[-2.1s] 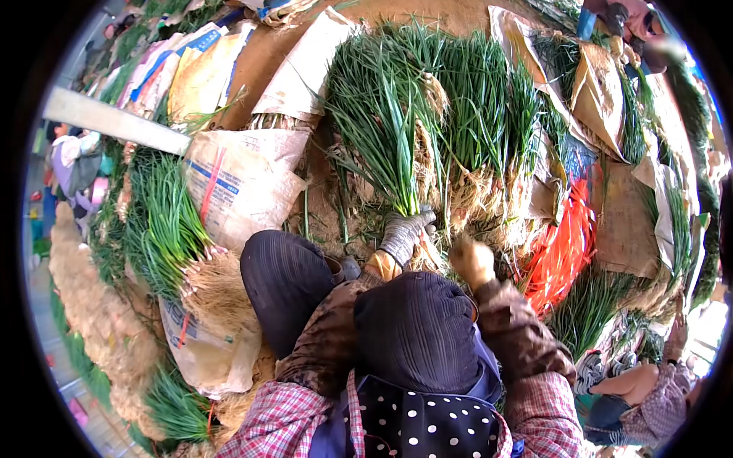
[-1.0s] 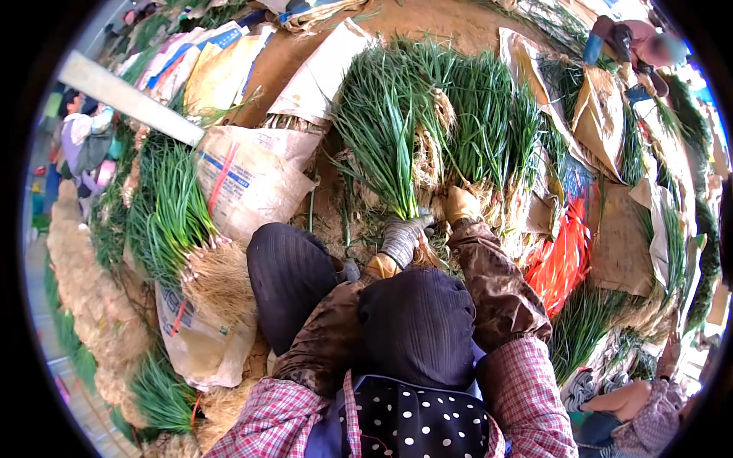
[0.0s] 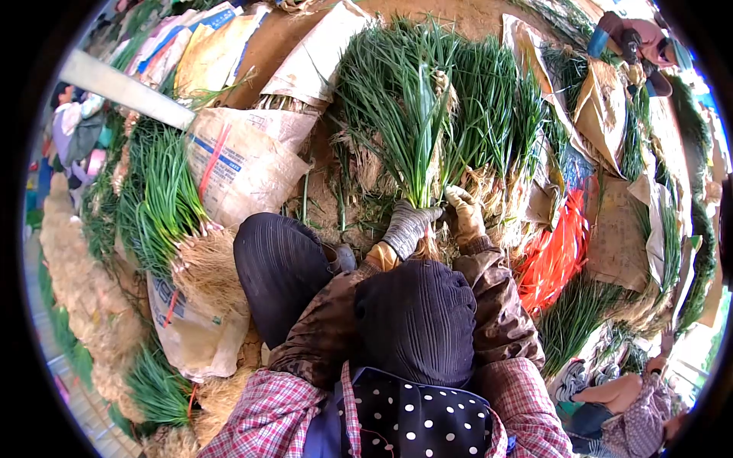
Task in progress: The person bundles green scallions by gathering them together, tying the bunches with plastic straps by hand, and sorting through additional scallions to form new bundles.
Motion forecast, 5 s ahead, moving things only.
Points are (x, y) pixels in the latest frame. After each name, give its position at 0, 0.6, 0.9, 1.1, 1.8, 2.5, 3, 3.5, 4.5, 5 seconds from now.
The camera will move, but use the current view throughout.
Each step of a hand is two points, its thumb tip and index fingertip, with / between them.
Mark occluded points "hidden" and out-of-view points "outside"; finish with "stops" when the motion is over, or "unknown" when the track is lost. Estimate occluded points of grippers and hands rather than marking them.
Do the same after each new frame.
handful of green scallions: (410, 147) (395, 150) (401, 152) (412, 152) (452, 152) (422, 140) (426, 140) (435, 144) (448, 144) (430, 148)
left hand: (442, 208)/(437, 211) (435, 200)/(430, 202) (435, 206)/(430, 207) (434, 214)/(429, 217) (461, 224)/(456, 216) (452, 205)/(449, 198) (455, 202)/(451, 194) (465, 208)/(462, 202) (461, 210)/(457, 215) (446, 226)/(446, 227)
right hand: (447, 191)/(446, 189) (468, 171)/(474, 177) (440, 224)/(448, 223) (440, 192)/(445, 188) (472, 228)/(479, 221) (461, 324)/(462, 326) (499, 194)/(506, 188) (514, 220)/(515, 220) (469, 197)/(465, 201) (465, 252)/(473, 252)

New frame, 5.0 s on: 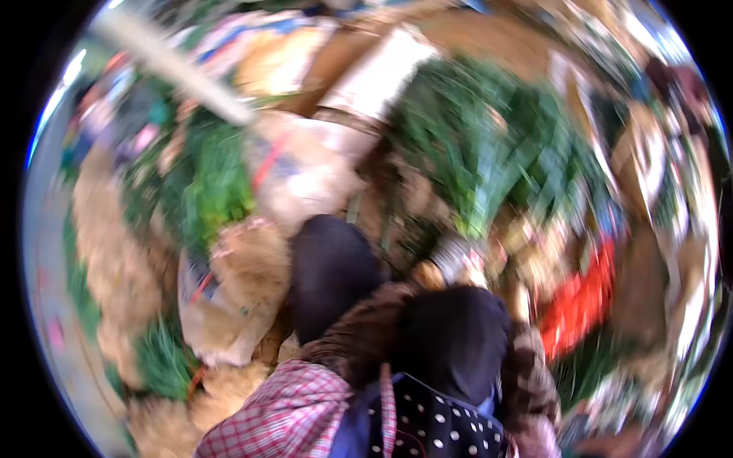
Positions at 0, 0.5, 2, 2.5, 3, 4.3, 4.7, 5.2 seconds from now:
handful of green scallions: (479, 183) (483, 193) (508, 197) (493, 186) (484, 184) (483, 191) (490, 196) (495, 201)
left hand: (483, 259)/(483, 260) (493, 258)/(487, 258) (492, 263)/(486, 263) (491, 246)/(488, 237) (495, 245)/(495, 241) (491, 252)/(493, 253) (494, 255)/(495, 249) (498, 257)/(494, 257)
right hand: (497, 287)/(504, 288) (483, 274)/(482, 271) (503, 242)/(499, 243) (473, 291)/(477, 287) (523, 244)/(524, 247) (502, 226)/(491, 229) (504, 254)/(507, 251) (495, 278)/(497, 272)

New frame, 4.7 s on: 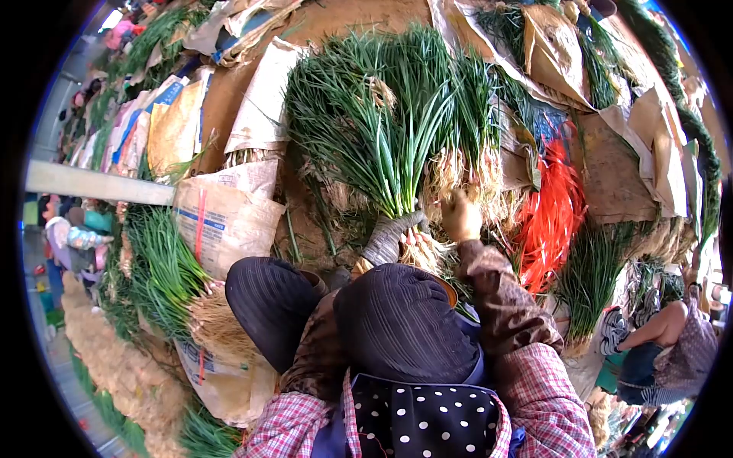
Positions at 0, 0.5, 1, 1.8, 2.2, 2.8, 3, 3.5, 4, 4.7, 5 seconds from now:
handful of green scallions: (389, 163) (398, 164) (397, 163) (387, 161) (394, 160) (401, 161) (397, 160) (407, 150) (296, 162) (199, 210) (200, 166)
left hand: (420, 216)/(421, 209) (426, 216)/(424, 217) (426, 218)/(423, 226) (422, 214)/(419, 206) (426, 217)/(423, 216) (426, 220)/(425, 215) (424, 219)/(420, 211) (422, 202)/(420, 198) (342, 193)/(357, 187) (258, 208)/(261, 199) (270, 206)/(263, 201)
right hand: (441, 207)/(444, 202) (434, 236)/(434, 230) (424, 200)/(425, 197) (461, 222)/(462, 234) (430, 194)/(430, 191) (439, 191)/(434, 194) (430, 192)/(433, 193) (421, 211)/(426, 209) (469, 201)/(468, 192) (337, 210)/(334, 211) (405, 207)/(393, 210)

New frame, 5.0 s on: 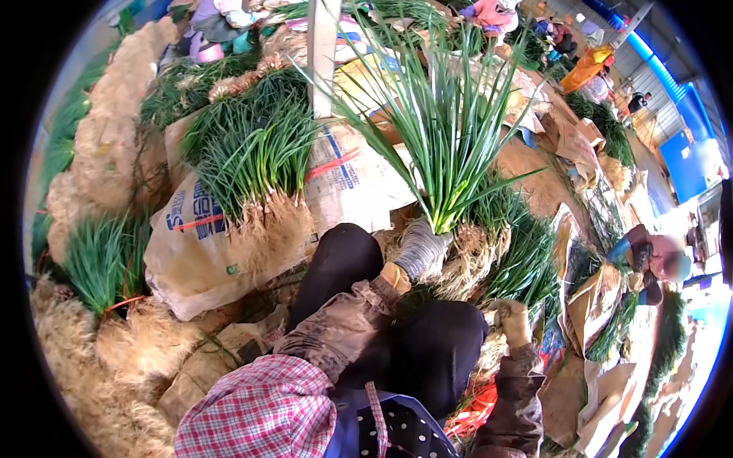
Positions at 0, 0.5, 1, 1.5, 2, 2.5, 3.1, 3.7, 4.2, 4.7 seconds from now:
handful of green scallions: (444, 166) (471, 213) (467, 221) (482, 230) (470, 236) (471, 238) (455, 233) (408, 189) (432, 307) (260, 77)
left hand: (450, 234)/(444, 225) (455, 268)/(449, 259) (442, 272)/(434, 267) (445, 276)/(437, 262) (431, 286)/(423, 274) (429, 289)/(426, 268) (420, 272)/(418, 267) (417, 238)/(425, 230) (411, 371)/(407, 376) (293, 124)/(298, 130)
right hand: (498, 307)/(492, 303) (523, 197)/(531, 178) (521, 201)/(522, 189) (549, 200)/(548, 205) (500, 258)/(511, 226) (543, 201)/(544, 198) (479, 208)/(484, 208) (528, 232)/(535, 231) (503, 198)/(485, 199) (522, 267)/(515, 262)

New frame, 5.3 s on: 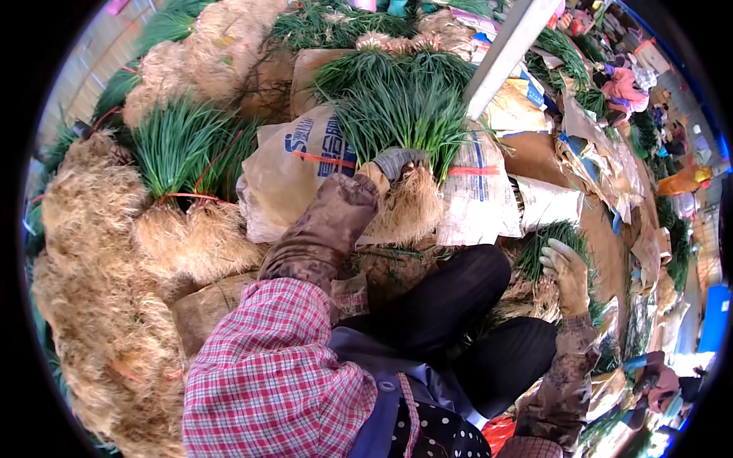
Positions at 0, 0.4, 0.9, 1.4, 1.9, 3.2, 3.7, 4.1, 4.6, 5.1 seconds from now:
large bundle of green scallions: (407, 137) (407, 137) (403, 151) (407, 156) (402, 151) (405, 156) (405, 148) (405, 148) (408, 137) (431, 137)
red plastic strap: (467, 171) (467, 171) (467, 171) (467, 171) (467, 171) (467, 171) (451, 174) (452, 179) (417, 152) (444, 153)
left hand: (423, 153)/(419, 158) (364, 154)/(355, 135) (389, 175)/(380, 171) (380, 163)/(367, 159) (393, 168)/(369, 160) (402, 166)/(383, 159) (347, 159)/(349, 168) (338, 172)/(341, 175) (399, 161)/(397, 154) (416, 156)/(415, 153)
right hand: (556, 254)/(552, 243) (498, 219)/(496, 207) (418, 173)/(418, 143) (453, 171)/(457, 166) (435, 154)/(425, 172) (450, 214)/(451, 214) (469, 175)/(471, 181) (478, 188)/(479, 185) (428, 160)/(425, 160) (437, 163)/(435, 155)

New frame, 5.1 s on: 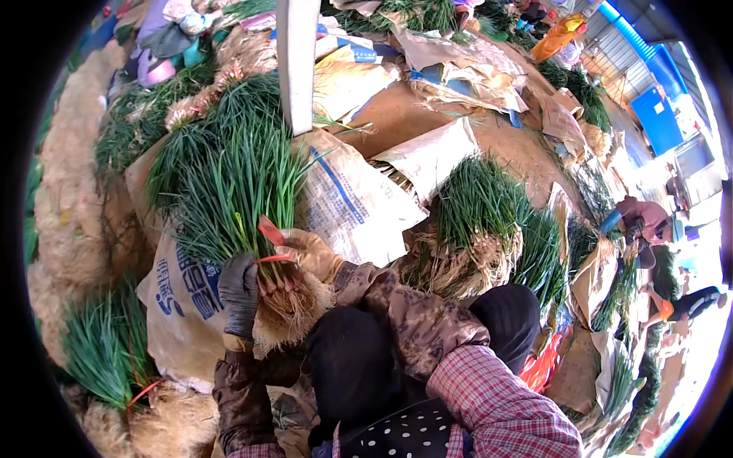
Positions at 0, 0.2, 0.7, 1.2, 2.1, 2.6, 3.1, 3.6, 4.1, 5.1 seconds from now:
large bundle of green scallions: (254, 227) (254, 235) (236, 231) (244, 249) (254, 217) (244, 231) (236, 243) (214, 259) (224, 251) (217, 257)
red plastic strap: (275, 243) (276, 251) (257, 229) (307, 217) (288, 231) (260, 256) (285, 257) (256, 286) (269, 245) (254, 245)
left hand: (253, 265)/(251, 259) (256, 283)/(257, 278) (248, 246)/(254, 247) (215, 266)/(217, 262) (270, 244)/(272, 243) (255, 265)/(254, 247) (285, 262)/(274, 254) (301, 275)/(293, 273) (268, 275)/(269, 270) (252, 263)/(239, 246)
right hand: (279, 249)/(274, 239) (286, 245)/(280, 242) (275, 252)/(268, 250) (307, 225)/(302, 226) (280, 237)/(288, 227) (276, 263)/(276, 258) (275, 341)/(269, 320) (252, 304)/(238, 292) (272, 237)/(273, 226) (263, 260)/(252, 254)

